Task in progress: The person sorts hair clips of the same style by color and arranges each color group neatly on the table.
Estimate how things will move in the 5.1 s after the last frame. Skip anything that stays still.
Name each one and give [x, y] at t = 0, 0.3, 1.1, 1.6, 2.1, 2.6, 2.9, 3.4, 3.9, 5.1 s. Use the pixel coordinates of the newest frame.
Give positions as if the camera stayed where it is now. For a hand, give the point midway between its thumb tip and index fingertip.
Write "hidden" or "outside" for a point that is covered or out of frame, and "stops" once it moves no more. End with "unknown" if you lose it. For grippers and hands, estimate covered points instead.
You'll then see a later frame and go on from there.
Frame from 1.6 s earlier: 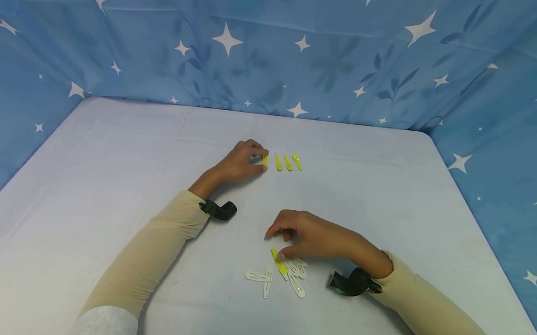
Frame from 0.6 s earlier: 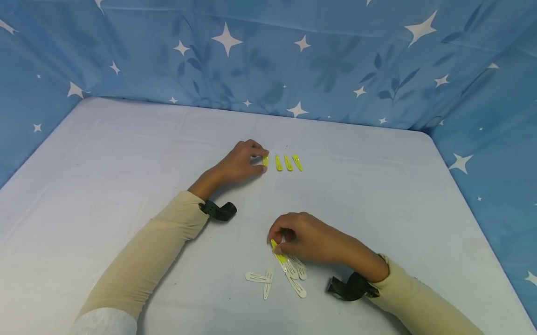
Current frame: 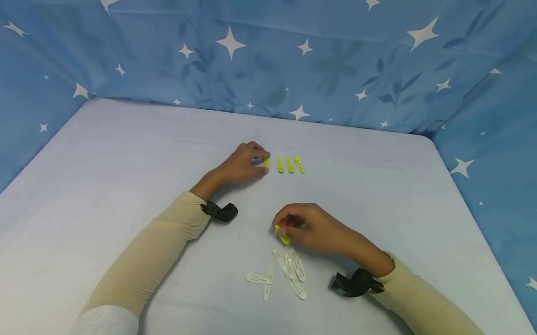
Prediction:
yellow hair clip: [283, 235] [290, 223] [310, 182] [312, 171] [310, 166] stops
right hand: [282, 232] [291, 219] [313, 177] [314, 165] [313, 160] [310, 160] [311, 160] [312, 159] [313, 159] [325, 193]

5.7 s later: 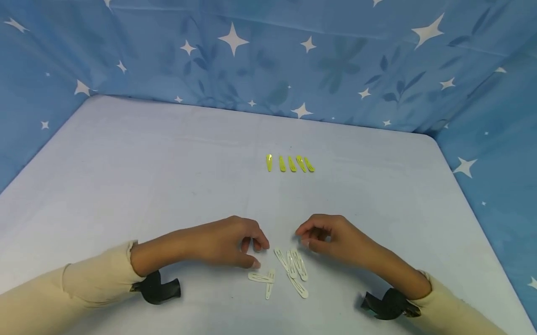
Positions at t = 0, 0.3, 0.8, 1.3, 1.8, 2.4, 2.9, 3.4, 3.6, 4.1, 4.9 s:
white hair clip: [261, 277] [261, 277] [263, 278] [264, 280] [264, 270] [264, 257] [270, 239] [271, 221] [271, 215] [270, 199] [267, 185]
white hair clip: [296, 261] [296, 261] [295, 258] [297, 257] [297, 254] [300, 252] [299, 239] [297, 227] [296, 221] [292, 209] [287, 192]
left hand: [265, 260] [266, 275] [263, 279] [261, 279] [263, 270] [267, 257] [277, 234] [277, 218] [277, 211] [275, 196] [272, 184]
right hand: [305, 240] [300, 250] [297, 259] [298, 257] [300, 257] [302, 249] [302, 238] [300, 224] [299, 219] [296, 205] [291, 188]

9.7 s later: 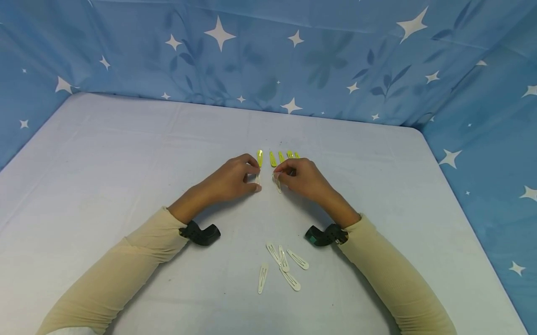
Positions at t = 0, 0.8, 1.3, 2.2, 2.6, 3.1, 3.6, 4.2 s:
white hair clip: [284, 259] [284, 259] [284, 259] [284, 259] [283, 256] [282, 250] [283, 246] [289, 224]
right hand: [280, 174] [283, 186] [281, 211] [281, 252] [281, 256] [283, 251] [282, 243] [290, 220]

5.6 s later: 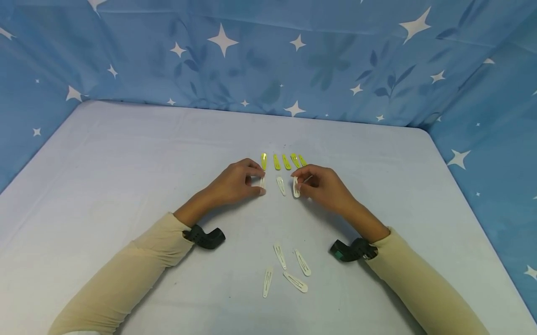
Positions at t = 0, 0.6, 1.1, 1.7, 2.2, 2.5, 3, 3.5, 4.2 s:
right hand: [299, 183] [295, 180] [295, 181] [296, 182] [296, 182] [295, 182] [294, 183] [294, 176] [280, 216]

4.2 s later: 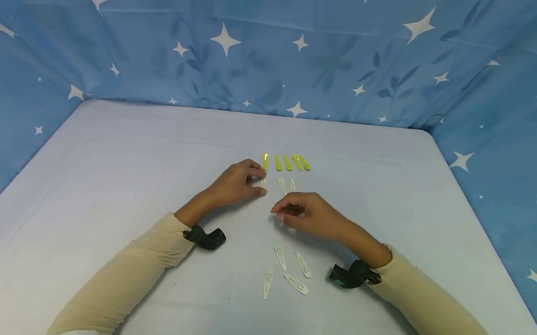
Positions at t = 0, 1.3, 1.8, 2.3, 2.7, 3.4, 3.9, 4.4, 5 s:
white hair clip: [280, 258] [280, 258] [280, 258] [280, 255] [280, 255] [279, 252] [279, 250] [281, 247] [285, 239]
right hand: [282, 217] [282, 247] [279, 252] [279, 258] [278, 256] [278, 253] [279, 252] [279, 244] [282, 236]

